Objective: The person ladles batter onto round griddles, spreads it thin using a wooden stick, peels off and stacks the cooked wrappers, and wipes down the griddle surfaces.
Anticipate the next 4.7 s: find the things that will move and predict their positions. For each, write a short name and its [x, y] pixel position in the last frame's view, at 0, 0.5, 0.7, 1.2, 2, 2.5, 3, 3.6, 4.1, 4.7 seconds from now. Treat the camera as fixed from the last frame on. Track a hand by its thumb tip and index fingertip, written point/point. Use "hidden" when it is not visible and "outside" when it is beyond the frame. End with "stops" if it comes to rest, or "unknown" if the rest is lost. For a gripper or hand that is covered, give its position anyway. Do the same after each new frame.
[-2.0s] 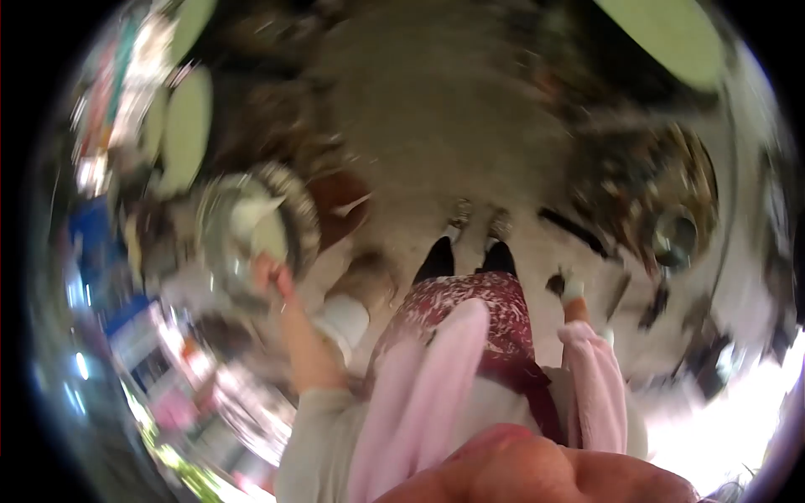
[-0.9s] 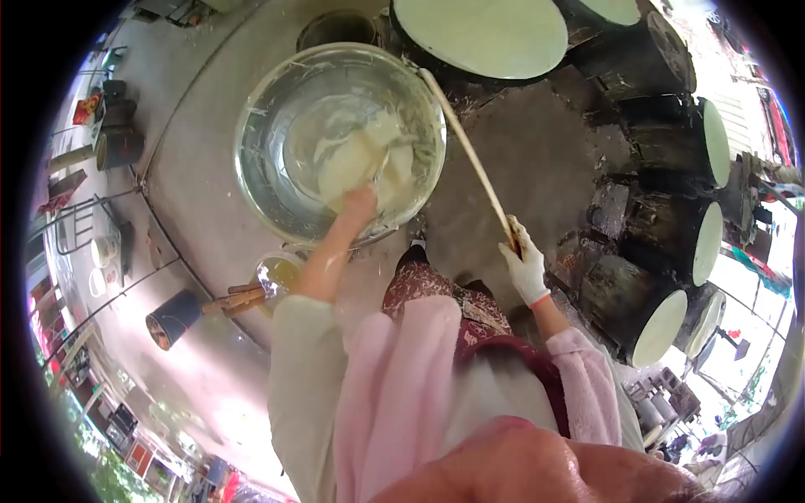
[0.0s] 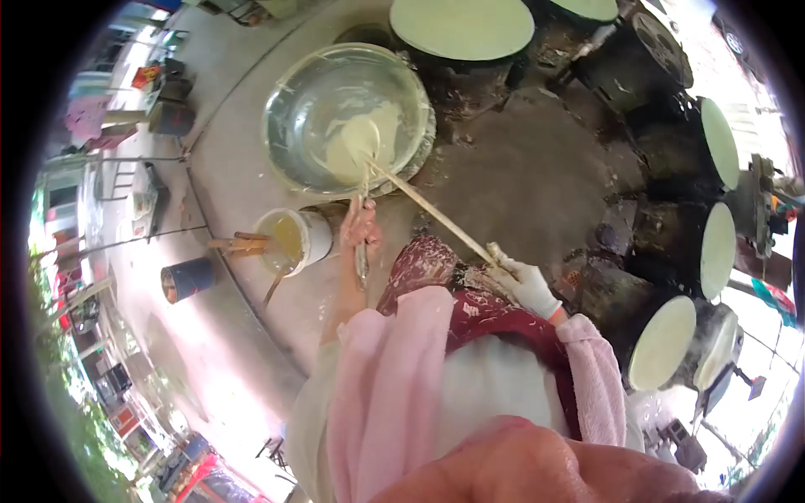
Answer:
long metal ladle: [365, 182] [290, 122] [327, 75] [593, 120] [755, 216] [763, 257] [771, 270] [777, 267] [778, 272] [747, 365]
flat wooden spreading stick: [434, 211] [516, 129] [546, 118] [642, 188] [648, 411] [676, 418] [738, 409] [770, 330] [744, 317] [698, 406]
thin round cooked wrapper: [663, 343] [663, 343] [663, 343] [663, 343] [663, 343] [666, 346] [718, 361] [750, 359] [736, 353] [729, 364]
left hand: [334, 206]/[348, 209] [290, 123]/[309, 129] [324, 97]/[340, 113] [575, 109]/[579, 131] [758, 200]/[753, 214] [766, 241]/[762, 255] [773, 259]/[769, 267] [777, 259]/[776, 265] [779, 266]/[775, 270] [749, 361]/[743, 358]
right hand: [496, 273]/[496, 255] [534, 230]/[544, 210] [549, 213]/[561, 199] [614, 248]/[623, 247] [653, 385]/[645, 390] [664, 389]/[658, 400] [734, 388]/[734, 398] [762, 358]/[764, 356] [738, 338]/[739, 337] [682, 395]/[673, 410]

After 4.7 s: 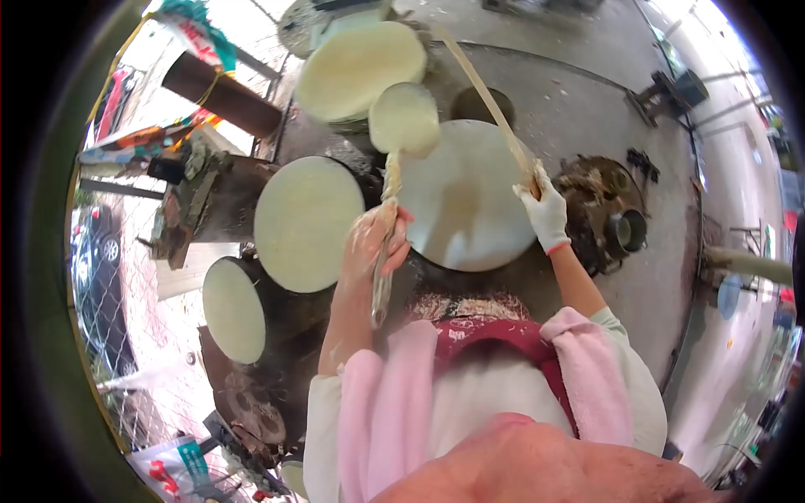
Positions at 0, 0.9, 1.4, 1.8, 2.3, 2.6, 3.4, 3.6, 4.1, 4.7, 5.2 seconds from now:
long metal ladle: [392, 182] [423, 142] [405, 182] [382, 203] [358, 244] [368, 248] [364, 293] [371, 257] [417, 270] [357, 311] [365, 335]
flat wooden spreading stick: [491, 107] [516, 197] [503, 200] [512, 201] [497, 173] [505, 153] [480, 158] [484, 208] [482, 219] [418, 254] [432, 242]
left hand: [389, 202]/[408, 225] [431, 185]/[419, 178] [404, 226]/[399, 213] [385, 249]/[385, 235] [403, 265]/[400, 258] [398, 286]/[395, 286] [396, 319]/[386, 325] [392, 283]/[383, 287] [420, 304]/[412, 306] [386, 346]/[383, 341] [390, 370]/[388, 369]
right hand: [521, 187]/[540, 166] [523, 262]/[529, 248] [517, 252]/[528, 237] [530, 247]/[540, 229] [537, 225]/[533, 213] [548, 195]/[544, 180] [532, 176]/[521, 164] [543, 206]/[529, 198] [540, 216]/[528, 212] [429, 275]/[428, 286] [470, 290]/[478, 288]

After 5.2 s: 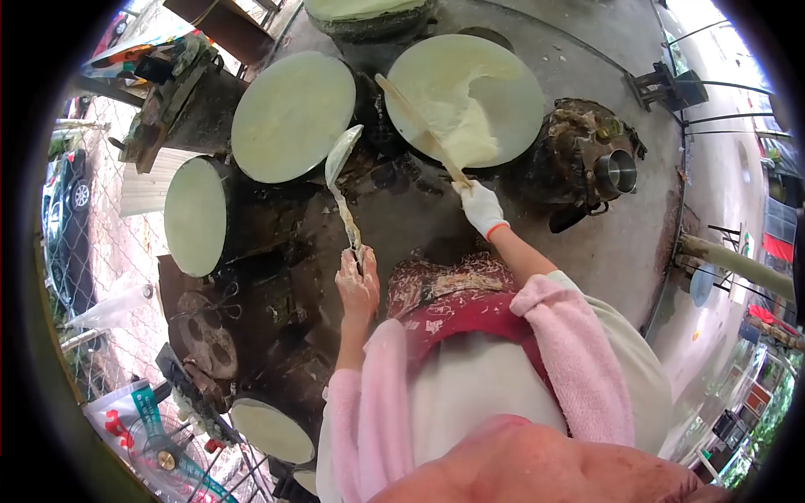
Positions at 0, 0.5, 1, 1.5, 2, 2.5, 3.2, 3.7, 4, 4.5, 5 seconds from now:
long metal ladle: [342, 205] [412, 186] [439, 169] [447, 169] [479, 148] [472, 136] [474, 127] [446, 149] [380, 274] [355, 490] outside
flat wooden spreading stick: [425, 131] [513, 133] [526, 95] [495, 62] [548, 120] [534, 120] [530, 154] [519, 107] [532, 129] [305, 378] [317, 476]
left hand: [365, 252]/[364, 252] [438, 234]/[438, 233] [468, 220]/[468, 221] [475, 217]/[475, 219] [502, 192]/[502, 198] [491, 177]/[489, 185] [483, 129]/[483, 132] [444, 183]/[470, 187] [383, 296]/[403, 295] [370, 491]/[372, 487] outside
right hand: [461, 185]/[468, 188] [539, 173]/[544, 175] [561, 129]/[563, 136] [548, 85]/[545, 75] [567, 162]/[559, 154] [563, 154]/[555, 144] [539, 176]/[535, 169] [550, 158]/[546, 149] [543, 176]/[539, 165] [353, 366]/[347, 359] [314, 455]/[298, 451]

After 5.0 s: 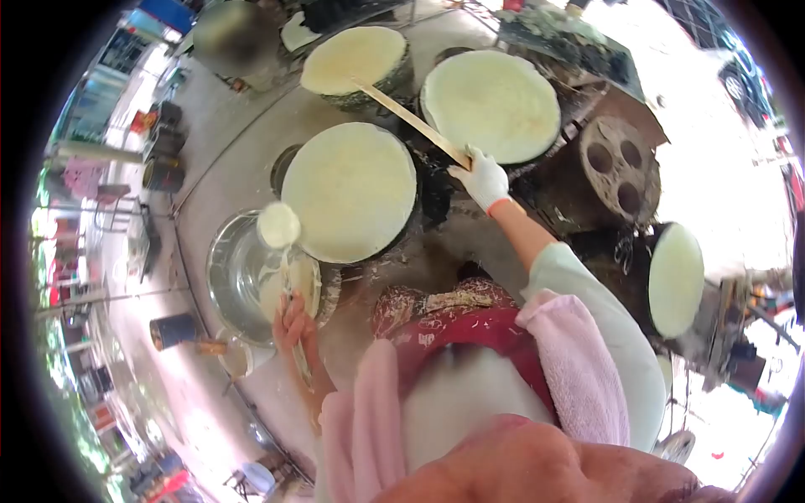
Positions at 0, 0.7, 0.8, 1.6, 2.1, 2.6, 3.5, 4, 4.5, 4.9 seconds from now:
long metal ladle: [286, 277] [270, 314] [267, 310] [262, 303] [268, 303] [270, 305] [274, 291] [291, 324] [210, 384] [189, 375]
flat wooden spreading stick: [418, 126] [404, 65] [423, 45] [389, 23] outside outside [294, 299] [306, 347] [307, 388] [252, 322]
thin round cooked wrapper: [491, 107] [491, 102] [489, 101] [489, 48] [327, 26] [352, 63] stops
left hand: [274, 301]/[288, 289] [268, 341]/[266, 326] [266, 337]/[264, 322] [262, 323]/[266, 314] [283, 317]/[279, 308] [276, 331]/[277, 313] [277, 312]/[278, 311] [291, 328]/[299, 334] [211, 397]/[221, 393] [186, 382]/[191, 370]
right hand: [454, 169]/[472, 147] [454, 99]/[461, 80] [470, 89]/[477, 71] [430, 5]/[414, 1] outside [394, 38]/[399, 35] [299, 306]/[306, 311] [307, 353]/[313, 356] [349, 417]/[343, 396] [325, 395]/[320, 366]

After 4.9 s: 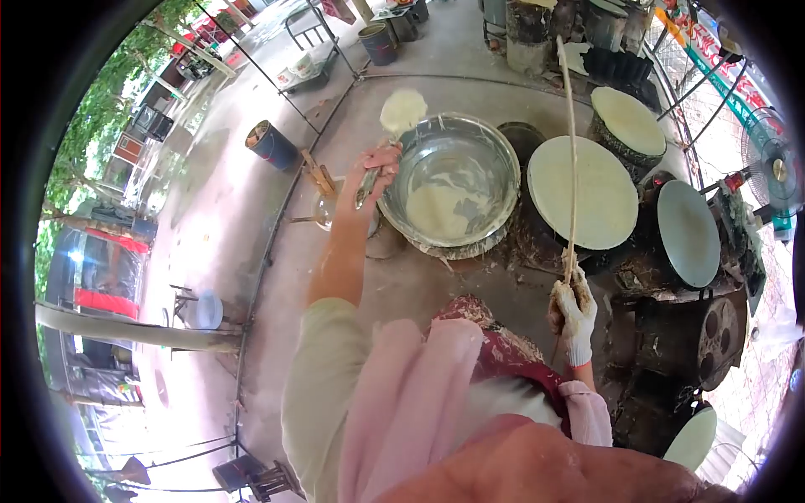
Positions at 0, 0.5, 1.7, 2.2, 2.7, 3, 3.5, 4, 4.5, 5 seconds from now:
long metal ladle: [387, 148] [507, 124] [703, 168] [692, 168] [666, 192] [669, 194] [668, 203] [648, 215] [664, 198] [657, 260]
flat wooden spreading stick: [574, 182] [640, 229] [716, 244] [721, 252] [711, 245] [715, 239] [710, 244] [712, 242] [709, 227] [712, 279]
left hand: [378, 148]/[392, 148] [505, 124]/[510, 141] [703, 193]/[698, 183] [692, 195]/[690, 201] [666, 212]/[662, 216] [673, 217]/[669, 222] [672, 223]/[669, 231] [652, 239]/[645, 238] [660, 215]/[655, 212] [648, 274]/[641, 268]
right hand: [559, 287]/[568, 264] [614, 299]/[625, 289] [707, 273]/[706, 278] [715, 282]/[716, 284] [712, 267]/[706, 267] [720, 269]/[716, 266] [721, 265]/[716, 261] [727, 263]/[722, 254] [724, 261]/[721, 252] [718, 301]/[712, 299]

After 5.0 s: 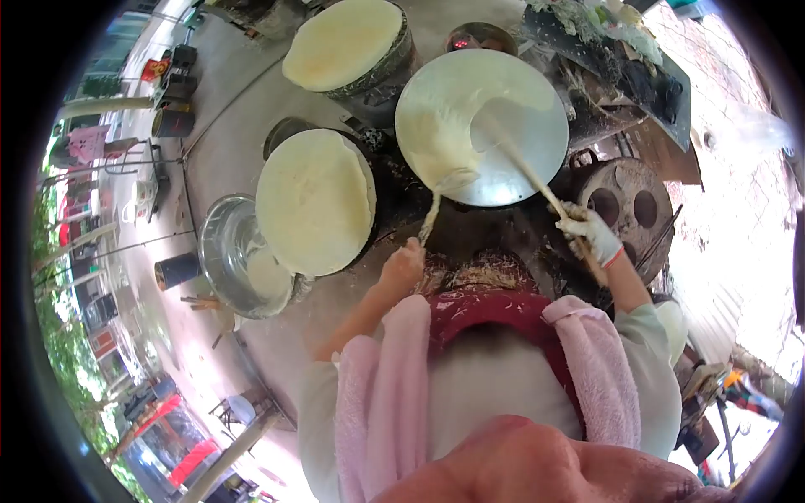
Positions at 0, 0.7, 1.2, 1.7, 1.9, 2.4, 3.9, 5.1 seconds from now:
long metal ladle: [433, 214] [323, 215] [360, 228] [391, 216] [390, 227] [397, 224] [446, 178] [229, 349]
flat wooden spreading stick: [538, 189] [472, 186] [478, 210] [526, 182] [531, 110] [563, 158] [479, 228] [400, 298]
left hand: [419, 251]/[412, 243] [333, 257]/[337, 253] [378, 267]/[382, 265] [408, 262]/[413, 260] [412, 270]/[416, 269] [416, 265]/[420, 265] [466, 182]/[462, 187] [230, 361]/[235, 360]
right hand: [562, 224]/[556, 216] [455, 211]/[453, 221] [490, 233]/[499, 233] [544, 230]/[550, 217] [568, 162]/[579, 150] [554, 225]/[559, 213] [480, 239]/[478, 233] [440, 352]/[446, 337]

